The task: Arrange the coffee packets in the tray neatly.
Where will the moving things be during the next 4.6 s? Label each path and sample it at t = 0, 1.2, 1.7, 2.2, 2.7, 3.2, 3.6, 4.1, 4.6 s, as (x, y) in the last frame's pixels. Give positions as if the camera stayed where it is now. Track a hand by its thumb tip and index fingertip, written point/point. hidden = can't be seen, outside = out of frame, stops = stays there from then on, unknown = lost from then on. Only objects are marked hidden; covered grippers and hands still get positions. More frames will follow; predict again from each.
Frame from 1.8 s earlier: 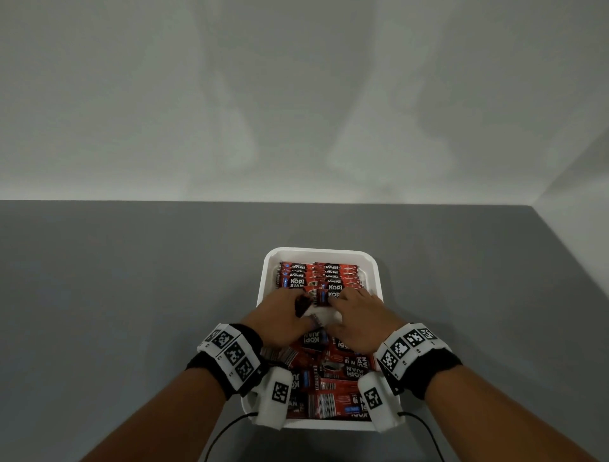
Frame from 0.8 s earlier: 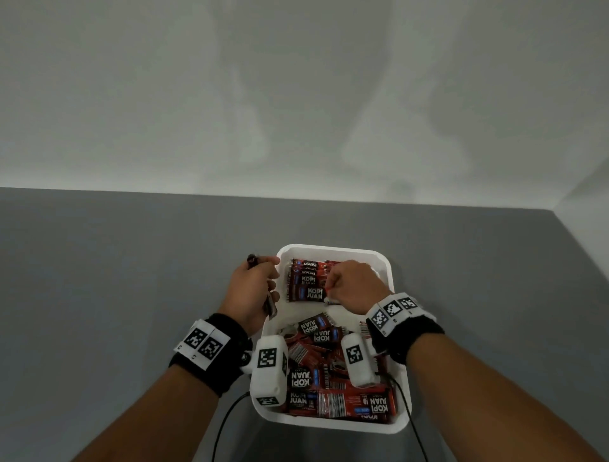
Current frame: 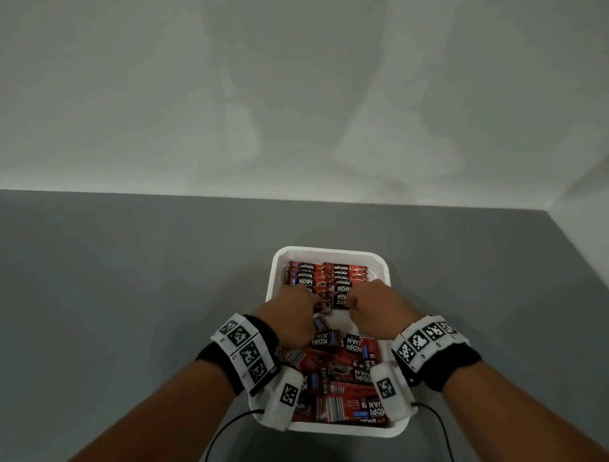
red Kopi Juan coffee packet: hidden (319, 276) (332, 283) (339, 305) stops
red Kopi Juan coffee packet: (318, 321) (298, 267) (284, 276) (285, 286) (320, 324) (321, 321) (299, 283) (314, 274) (266, 287)
left hand: (312, 324)/(319, 316) (319, 267)/(330, 264) (305, 272)/(309, 275) (296, 298)/(305, 292) (315, 317)/(318, 323) (314, 328)/(317, 305) (304, 290)/(321, 294) (311, 264)/(316, 267) (267, 274)/(279, 269)
right hand: (357, 306)/(350, 312) (326, 287)/(328, 274) (345, 284)/(338, 280) (356, 294)/(352, 298) (345, 322)/(343, 323) (336, 325)/(336, 307) (331, 311)/(334, 301) (325, 285)/(326, 278) (332, 289)/(328, 293)

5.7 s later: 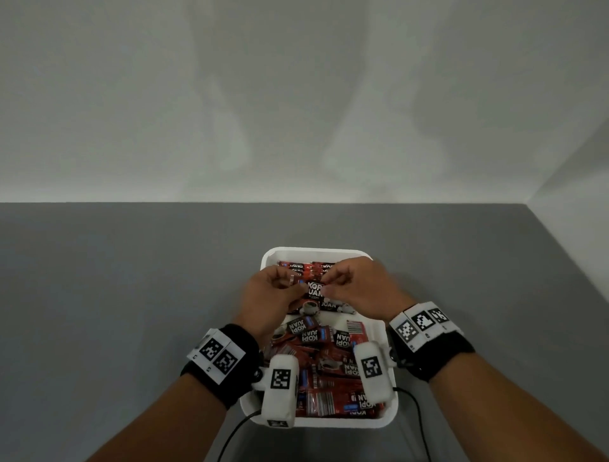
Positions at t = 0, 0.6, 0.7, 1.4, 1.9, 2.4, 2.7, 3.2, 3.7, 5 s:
red Kopi Juan coffee packet: (314, 290) (328, 306) (328, 309) (333, 309) stops
bunch of red coffee packets: hidden hidden hidden hidden hidden (314, 333) (310, 304) (299, 294) (283, 289) (308, 296)
left hand: (302, 286)/(295, 284) (297, 322)/(303, 317) (299, 327)/(305, 313) (306, 331)/(315, 307) (309, 332)/(308, 317) (309, 343)/(308, 339) (307, 312)/(314, 307) (316, 288)/(325, 296) (297, 304)/(297, 301) (327, 295)/(335, 292)
right hand: (322, 291)/(324, 286) (350, 297)/(342, 300) (348, 296)/(342, 301) (329, 333)/(336, 322) (355, 335)/(356, 332) (348, 336)/(341, 320) (353, 331)/(344, 323) (334, 298)/(332, 292) (343, 336)/(333, 326) (297, 340)/(290, 250)

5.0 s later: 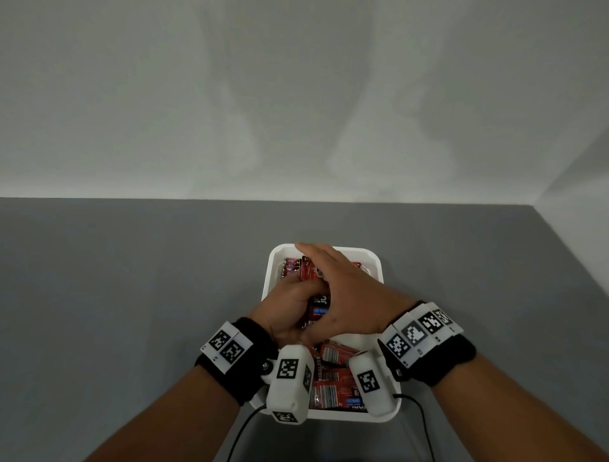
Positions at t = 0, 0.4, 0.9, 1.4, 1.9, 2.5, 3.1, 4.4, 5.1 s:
bunch of red coffee packets: (314, 291) (287, 277) (298, 282) (281, 270) (310, 278) (293, 263) (296, 271) (293, 261) (362, 250)
left hand: (333, 289)/(341, 286) (312, 278)/(314, 272) (310, 282)/(322, 274) (308, 276)/(310, 269) (327, 279)/(329, 278) (318, 274)/(314, 264) (301, 270)/(318, 261) (316, 278)/(308, 270) (321, 281)/(323, 272)
right hand: (304, 332)/(297, 246) (342, 268)/(352, 255) (331, 270)/(331, 279) (336, 269)/(345, 257) (331, 288)/(329, 282) (346, 261)/(350, 251) (327, 263)/(336, 275) (350, 266)/(349, 249) (334, 242)/(340, 255)

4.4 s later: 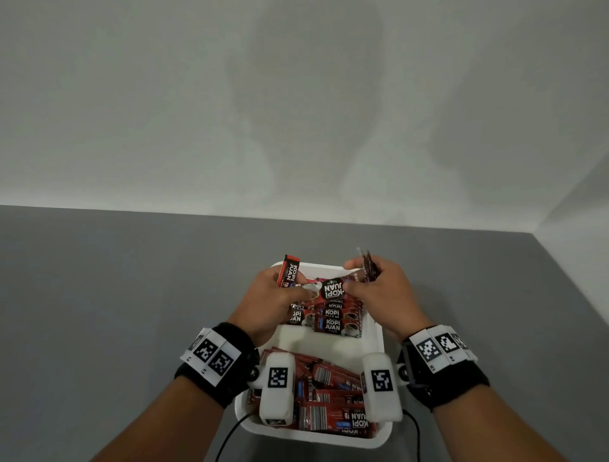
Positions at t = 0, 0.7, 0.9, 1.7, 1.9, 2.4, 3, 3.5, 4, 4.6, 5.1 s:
bunch of red coffee packets: (288, 276) (356, 268) (359, 271) (350, 275) (345, 274) (327, 285) (312, 288) (284, 279) (265, 278) (251, 306) (298, 318)
red Kopi Juan coffee packet: hidden hidden hidden hidden hidden hidden hidden (302, 276) (309, 285) (294, 322) (303, 326)
left hand: (310, 294)/(303, 286) (315, 297)/(317, 288) (313, 298)/(311, 287) (338, 312)/(327, 300) (344, 297)/(329, 300) (334, 277)/(327, 287) (326, 278)/(337, 271) (307, 273)/(297, 274) (296, 280)/(285, 269) (266, 303)/(268, 292) (289, 329)/(300, 328)
right hand: (344, 284)/(343, 267) (329, 260)/(334, 272) (330, 281)/(334, 278) (330, 268)/(333, 265) (326, 268)/(319, 271) (313, 334)/(328, 236) (311, 320)/(324, 236) (316, 293)/(320, 281) (323, 291)/(320, 283) (307, 316)/(299, 317) (337, 323)/(326, 328)

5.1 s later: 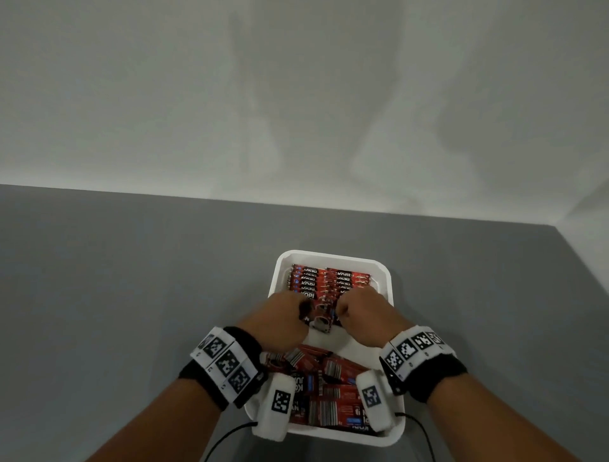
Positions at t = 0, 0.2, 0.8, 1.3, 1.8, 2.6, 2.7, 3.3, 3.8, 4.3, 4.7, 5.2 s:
bunch of red coffee packets: (307, 310) (321, 330) (319, 332) (321, 331) (298, 299) (280, 296) (282, 299) (291, 305) (292, 298) (285, 288) (266, 292) (275, 298)
red Kopi Juan coffee packet: (314, 319) hidden hidden hidden (310, 307) (310, 307) (310, 307) (310, 307) (310, 307) (310, 307) hidden hidden
red Kopi Juan coffee packet: hidden hidden hidden hidden hidden hidden hidden hidden hidden (319, 276) (304, 309) (301, 317)
left hand: (299, 321)/(309, 320) (318, 352)/(325, 329) (314, 351)/(329, 311) (315, 352)/(328, 307) (310, 284)/(323, 288) (291, 289)/(298, 278) (285, 299)/(298, 282) (300, 301)/(309, 299) (306, 283)/(313, 284) (312, 272)/(314, 279) (273, 283)/(286, 277) (287, 295)/(292, 291)
right hand: (347, 315)/(336, 320) (346, 331)/(341, 333) (344, 332)/(337, 319) (346, 332)/(341, 321) (337, 303)/(335, 290) (354, 304)/(346, 305) (355, 310)/(349, 314) (353, 331)/(349, 332) (334, 323)/(332, 314) (334, 287)/(334, 281) (325, 307)/(318, 307) (317, 311)/(314, 307)

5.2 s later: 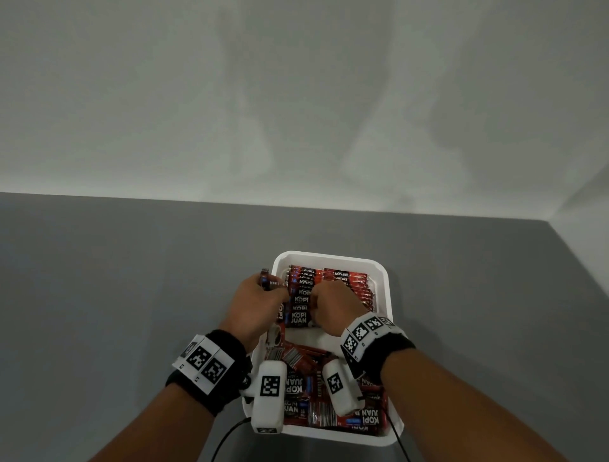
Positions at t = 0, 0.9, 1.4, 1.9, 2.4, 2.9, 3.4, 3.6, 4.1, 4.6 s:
bunch of red coffee packets: (272, 300) (288, 294) hidden hidden hidden hidden hidden hidden hidden hidden
red Kopi Juan coffee packet: hidden hidden hidden hidden hidden (319, 280) (302, 310) (298, 315) (305, 318) (305, 318)
small handful of red coffee packets: hidden hidden hidden hidden hidden (303, 356) (303, 356) (303, 356) (303, 356) (328, 368)
left hand: (283, 297)/(289, 293) (286, 300)/(297, 310) (305, 343)/(313, 325) (303, 340)/(315, 315) (302, 323)/(311, 319) (306, 283)/(312, 277) (272, 289)/(275, 289) (267, 298)/(272, 295) (301, 348)/(312, 334) (303, 360)/(303, 359)
right hand: (314, 312)/(311, 308) (352, 309)/(346, 313) (353, 317)/(352, 323) (330, 349)/(337, 327) (331, 346)/(335, 325) (327, 289)/(331, 282) (318, 306)/(316, 309) (313, 318)/(314, 316) (343, 333)/(339, 335) (344, 370)/(345, 360)

